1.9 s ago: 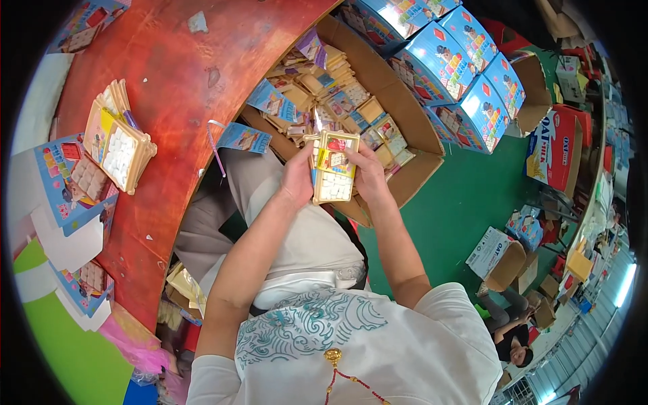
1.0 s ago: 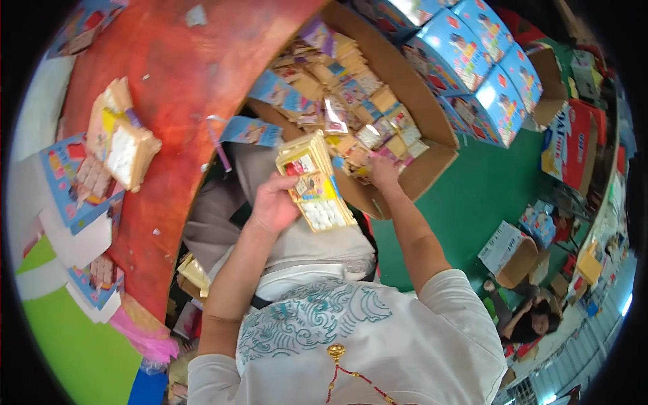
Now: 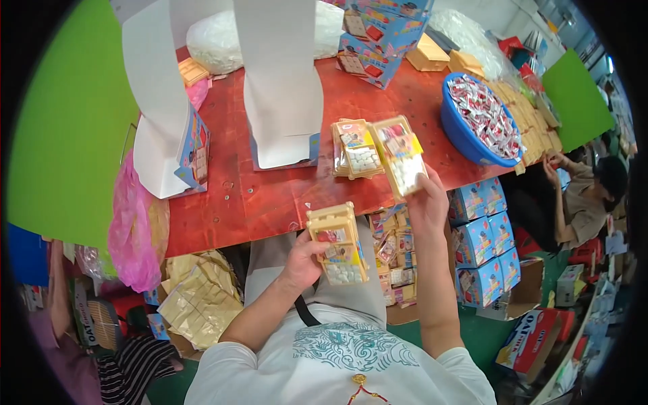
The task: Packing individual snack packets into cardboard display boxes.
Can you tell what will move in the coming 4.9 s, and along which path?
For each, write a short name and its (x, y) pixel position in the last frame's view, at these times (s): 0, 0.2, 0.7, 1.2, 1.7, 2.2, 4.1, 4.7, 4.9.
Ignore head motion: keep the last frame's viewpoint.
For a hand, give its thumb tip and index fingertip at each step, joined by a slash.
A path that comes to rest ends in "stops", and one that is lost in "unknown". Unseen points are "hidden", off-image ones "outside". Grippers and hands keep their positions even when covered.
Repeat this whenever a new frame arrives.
stack of yellow-banded snack packets: (338, 244) (314, 230) (244, 219) (235, 212) stops
yellow-banded snack packet: (399, 155) (379, 140) (379, 138) (371, 138) (371, 146) (364, 182) (339, 176) (332, 163) (327, 154)
stack of assorted snack packets: (355, 149) (355, 149) (355, 149) (355, 149) (356, 148) (357, 155) (350, 178) (355, 173) (360, 133)
left hand: (324, 247)/(333, 220) (305, 230)/(305, 203) (234, 207)/(217, 185) (274, 209)/(265, 183) (362, 170)/(353, 153) (351, 207)/(323, 159) (345, 189)/(325, 146) (331, 163)/(323, 141) (326, 157)/(316, 136)
right hand: (422, 176)/(417, 160) (400, 150)/(397, 142) (389, 153)/(395, 146) (380, 142)/(386, 145) (378, 144)/(367, 146) (368, 199)/(369, 157) (353, 184)/(371, 161) (339, 202)/(368, 167) (337, 208)/(372, 173)

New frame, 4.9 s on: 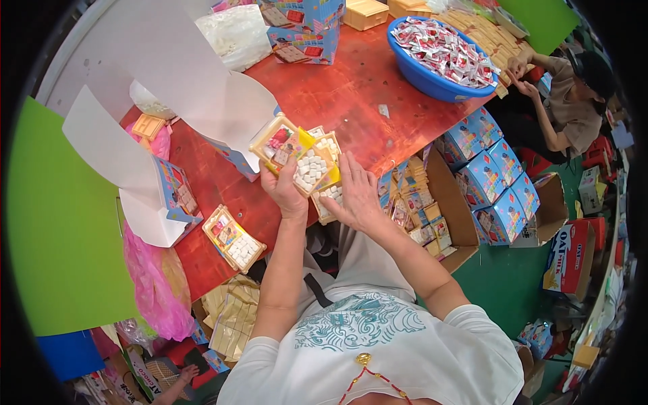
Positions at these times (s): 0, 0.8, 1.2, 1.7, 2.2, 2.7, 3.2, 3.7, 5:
yellow-banded snack packet: (293, 155) (291, 202) (308, 174) (298, 211) (306, 232) stops
yellow-banded snack packet: hidden hidden (323, 149) (323, 149) (330, 172) (360, 132) (369, 141) stops
yellow-banded snack packet: (328, 202) (317, 256) stops
left hand: (292, 159)/(276, 141) (281, 197)/(302, 182) (278, 217)/(298, 190) (289, 224)/(283, 206) (294, 241)/(294, 220) (299, 237)/(299, 217) (313, 236)/(303, 216) (306, 231)/(302, 218) (288, 232)/(301, 213)
right hand: (325, 201)/(346, 155) (295, 177)/(286, 144) (327, 151)/(323, 148) (336, 199)/(328, 190) (343, 198)/(344, 168) (352, 153)/(358, 129) (323, 216)/(321, 204) (328, 215)/(323, 208) (329, 244)/(319, 231)

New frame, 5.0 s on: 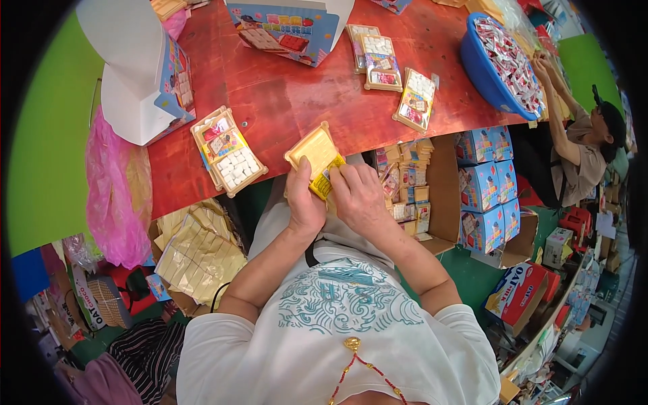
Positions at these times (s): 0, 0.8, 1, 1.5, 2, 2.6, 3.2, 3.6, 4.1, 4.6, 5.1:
yellow-banded snack packet: (322, 165) (322, 167) (322, 167) (325, 169) (317, 169) (333, 186) (343, 163) (322, 167) (330, 177) (330, 177) (322, 181)
left hand: (298, 160)/(319, 144) (302, 158)/(321, 145) (303, 157)/(320, 144) (303, 157)/(317, 144) (297, 157)/(312, 145) (332, 165)/(347, 164) (333, 194)/(336, 168) (292, 171)/(305, 161) (310, 182)/(320, 167) (323, 190)/(327, 169) (312, 186)/(318, 170)
right hand: (338, 189)/(335, 171) (339, 186)/(332, 172) (341, 181)/(333, 167) (352, 168)/(350, 154) (346, 185)/(340, 162) (347, 181)/(340, 185) (363, 170)/(347, 173) (347, 198)/(332, 199) (338, 191)/(338, 185) (338, 188)/(338, 183) (346, 186)/(343, 176)

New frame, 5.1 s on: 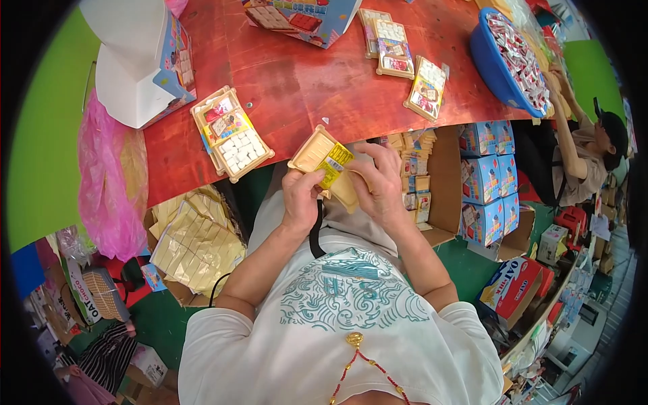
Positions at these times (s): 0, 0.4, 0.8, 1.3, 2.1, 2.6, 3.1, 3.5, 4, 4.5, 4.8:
yellow-banded snack packet: (330, 167) (330, 168) (330, 166) (333, 163) (334, 166) (334, 173) (334, 174) (332, 166) (341, 174) (340, 173) (352, 174)
left hand: (319, 172)/(325, 155) (320, 174)/(328, 159) (322, 171)/(330, 161) (328, 172)/(334, 168) (330, 174)/(335, 172) (324, 172)/(333, 163) (333, 178)/(343, 171) (326, 172)/(333, 164) (333, 177)/(339, 160) (335, 179)/(341, 153) (345, 185)/(349, 161)
right hand: (355, 173)/(353, 162) (347, 172)/(348, 165) (348, 175)/(345, 166) (348, 173)/(346, 168) (347, 168)/(347, 164) (360, 165)/(358, 164) (348, 180)/(348, 177) (341, 191)/(336, 179) (350, 176)/(351, 164) (349, 172)/(347, 167) (368, 184)/(366, 168)

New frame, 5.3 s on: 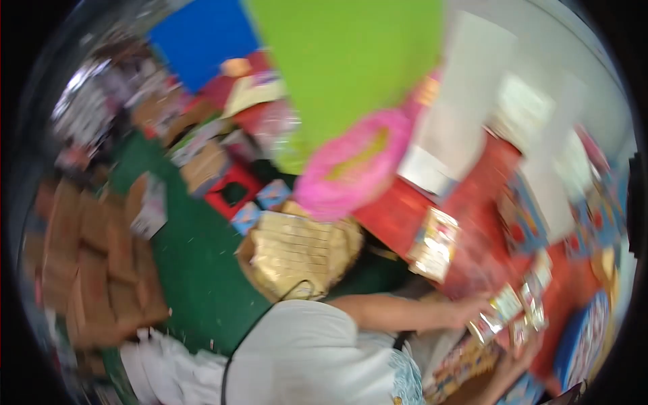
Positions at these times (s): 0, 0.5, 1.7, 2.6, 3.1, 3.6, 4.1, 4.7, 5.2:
stack of yellow-banded snack packets: (433, 244) (433, 244) (433, 244) (433, 244) (433, 244) (429, 243) (434, 248) (474, 284) (486, 269)
yellow-banded snack packet: (495, 314) (496, 280) (488, 264) (477, 257) (461, 265) hidden hidden hidden hidden
stack of assorted snack packets: (535, 289) (535, 289) (505, 275) (489, 271) (477, 280) (396, 242) (397, 247) (486, 264) (494, 263)
yellow-banded snack packet: (520, 332) (538, 296) hidden hidden hidden hidden hidden hidden hidden
pink-banded snack packet: (533, 255) (533, 255) (533, 255) (510, 269) (482, 283) (396, 244) (394, 248) (482, 240) (492, 249)
left hand: (489, 311)/(501, 299) (494, 293)/(499, 273) (488, 265)/(496, 261) (487, 272)/(491, 258) (472, 280)/(488, 273) (383, 240)/(399, 227) (377, 250)/(405, 231) (441, 288)/(460, 237) (462, 284)/(478, 248)
right hand: (508, 335)/(527, 322) (530, 305)/(535, 307) (492, 293)/(520, 272) (498, 291)/(519, 271) (499, 293)/(511, 273) (438, 251)/(446, 248) (441, 263)/(448, 248) (444, 296)/(497, 258) (463, 285)/(487, 262)

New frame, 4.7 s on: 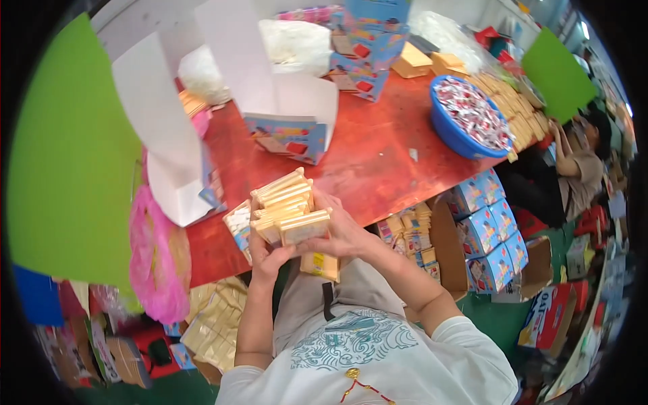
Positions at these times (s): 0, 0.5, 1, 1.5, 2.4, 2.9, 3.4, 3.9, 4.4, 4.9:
stack of yellow-banded snack packets: (302, 221) (312, 195) (328, 169) (308, 64) hidden hidden hidden hidden hidden hidden
stack of assorted snack packets: (286, 202) (309, 188) (322, 163) (329, 65) (313, 133) (309, 138) (319, 151) (327, 162) (318, 146) (308, 139)
pink-banded snack packet: (278, 184) (306, 172) (316, 145) (336, 62) (310, 131) (307, 137) (317, 147) (325, 159) (318, 146) (308, 138)
open blue cardboard display box: (292, 119) (292, 119) (292, 119) (295, 117) (313, 119) (310, 134) (326, 143) (336, 137) (328, 132) (324, 143)
left hand: (289, 248)/(265, 199) (314, 219)/(298, 184) (315, 202)/(299, 158) (270, 136)/(274, 116) (315, 167)/(319, 157) (258, 140)/(268, 135) (285, 157)/(295, 152) (301, 161)/(300, 148) (297, 158)/(303, 146) (279, 261)/(286, 257)
right hand: (301, 249)/(303, 181) (315, 220)/(310, 187) (331, 200)/(334, 156) (331, 63)/(319, 64) (306, 143)/(304, 144) (302, 147)/(304, 151) (311, 146)/(308, 150) (308, 150)/(312, 156) (305, 151)/(326, 157) (340, 220)/(343, 217)

